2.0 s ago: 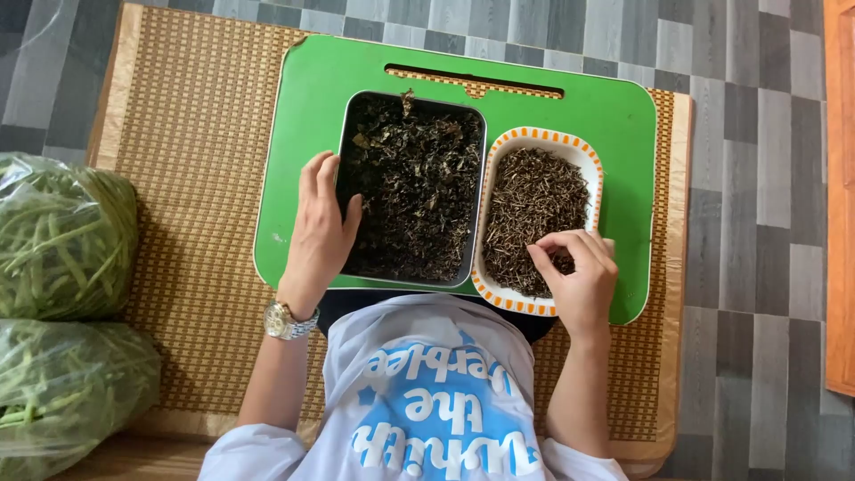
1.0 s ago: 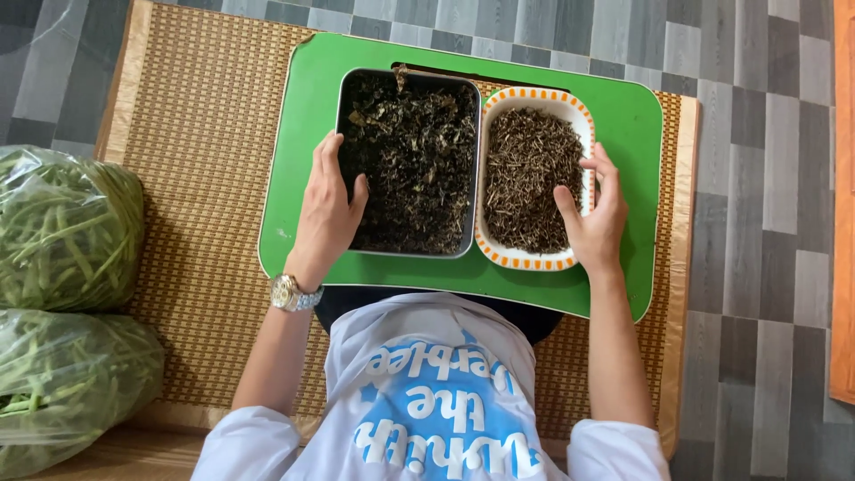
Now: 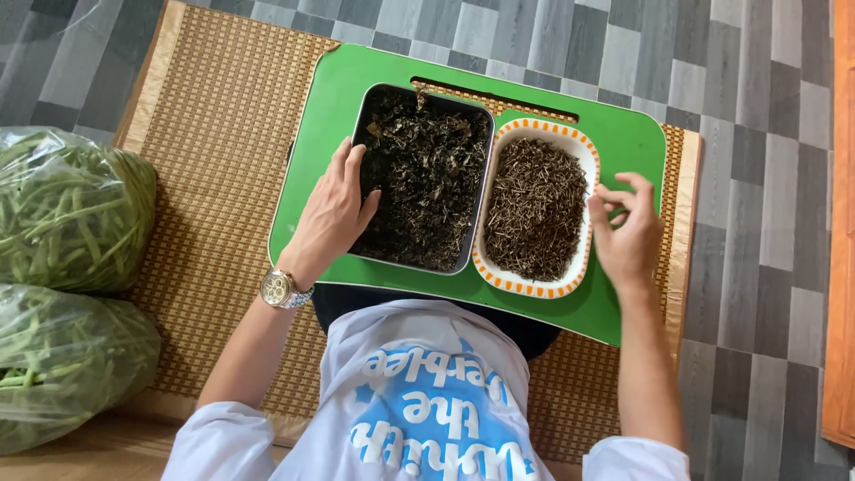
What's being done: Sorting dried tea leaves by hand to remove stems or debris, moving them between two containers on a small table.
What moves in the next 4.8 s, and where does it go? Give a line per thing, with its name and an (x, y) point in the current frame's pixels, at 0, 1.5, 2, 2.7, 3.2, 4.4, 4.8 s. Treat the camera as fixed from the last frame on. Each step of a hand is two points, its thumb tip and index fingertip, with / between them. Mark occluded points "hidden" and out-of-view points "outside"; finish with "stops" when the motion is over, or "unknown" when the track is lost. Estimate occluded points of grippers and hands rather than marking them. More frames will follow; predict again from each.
left hand: (377, 193)/(360, 148) (404, 205)/(393, 204) (393, 187)/(383, 177) (450, 221)/(420, 159) (452, 251)/(421, 175) (418, 182)/(415, 147) (435, 174)/(435, 137)
right hand: (591, 191)/(616, 177) (510, 180)/(511, 178) (511, 182)/(515, 181) (573, 131)/(568, 114) (566, 135)/(555, 129) (576, 129)/(562, 124) (577, 128)/(564, 123)

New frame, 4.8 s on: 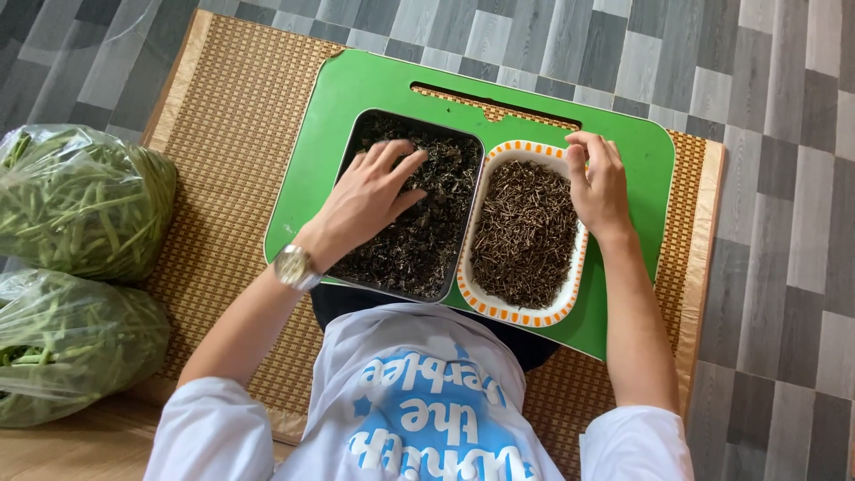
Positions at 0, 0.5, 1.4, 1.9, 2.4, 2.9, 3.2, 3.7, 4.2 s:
left hand: (424, 192)/(425, 155) (435, 215)/(442, 171) (449, 161)/(440, 153) (443, 154)/(445, 148) (439, 157)/(444, 151) (444, 157)/(451, 147) (448, 166)/(451, 163) (452, 168)/(463, 166) (510, 175)/(516, 170)
right hand: (574, 149)/(565, 141) (570, 149)/(564, 141) (576, 148)/(568, 141) (571, 150)/(565, 141) (552, 152)/(561, 139) (518, 184)/(522, 177) stops

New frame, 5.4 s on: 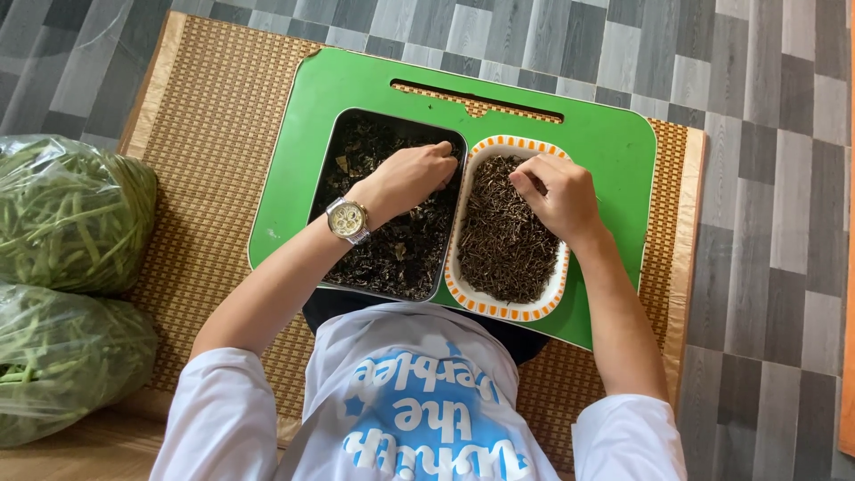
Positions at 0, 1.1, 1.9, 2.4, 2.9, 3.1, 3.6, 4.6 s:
left hand: (440, 180)/(439, 179) (434, 175)/(437, 169) (485, 180)/(492, 173) (431, 215)/(434, 211) (424, 213)/(439, 210) (419, 214)/(439, 211) (418, 214)/(437, 212) (437, 205)/(438, 205)

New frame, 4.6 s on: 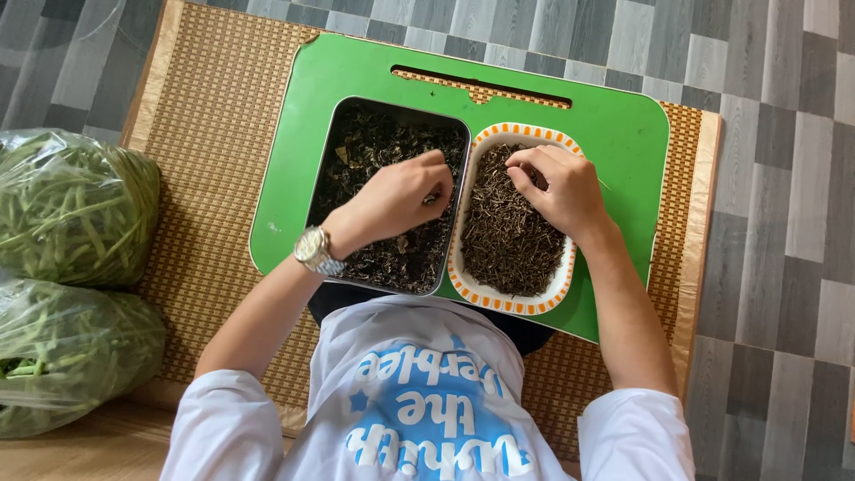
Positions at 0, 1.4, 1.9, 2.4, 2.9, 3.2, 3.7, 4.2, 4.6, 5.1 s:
left hand: (439, 195)/(440, 195) (492, 174)/(482, 164) (568, 428)/(626, 444) (521, 460)/(573, 462) (455, 184)/(451, 198) (357, 121)/(362, 109) (367, 124)/(374, 117) (366, 128)/(377, 124) (367, 131)/(375, 121) (375, 140)/(372, 125)

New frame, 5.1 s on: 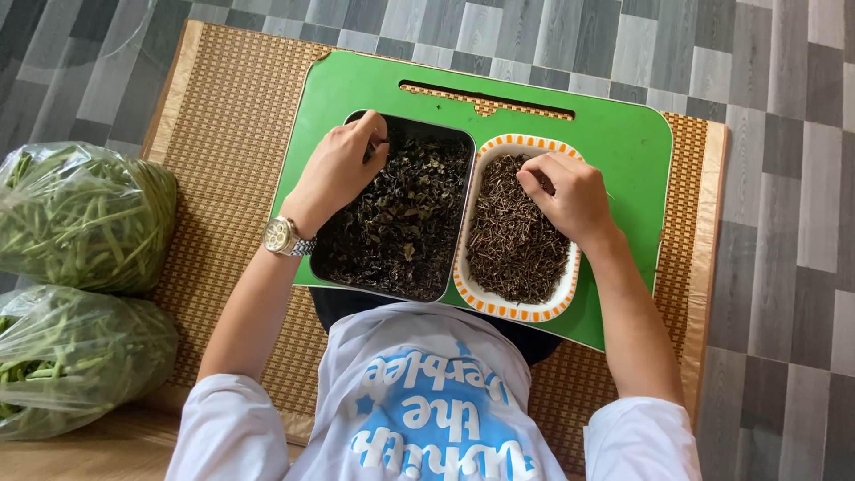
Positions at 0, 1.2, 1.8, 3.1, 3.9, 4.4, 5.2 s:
left hand: (384, 149)/(381, 136) (384, 144)/(390, 136) (386, 144)/(390, 142) (382, 241)/(413, 189) (392, 191)/(417, 165) (409, 260)/(412, 199) (379, 232)/(420, 195)

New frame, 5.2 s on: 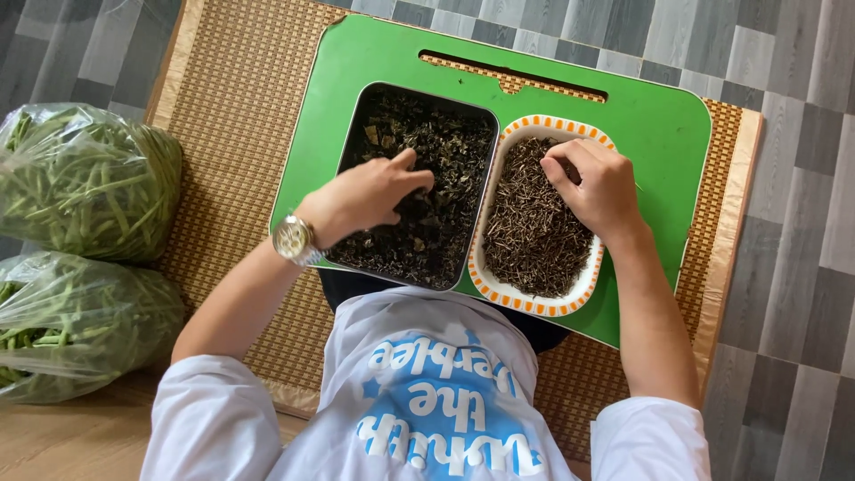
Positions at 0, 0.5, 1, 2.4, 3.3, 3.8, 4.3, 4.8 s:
clump of dark dried tea leaves: hidden (416, 153) (404, 135) hidden hidden hidden hidden hidden
left hand: (388, 214)/(432, 177) (410, 180)/(443, 145) (402, 159)/(422, 131) (388, 157)/(386, 152) (388, 167)/(384, 164) (407, 188)/(406, 188) (501, 208)/(502, 209) (502, 198)/(516, 198)
right hand: (542, 157)/(549, 162) (542, 155)/(549, 161) (542, 157)/(550, 161) (542, 158)/(549, 162) (543, 158)/(549, 162) (538, 165)/(543, 167) (518, 202)/(514, 207) (527, 197)/(526, 201)

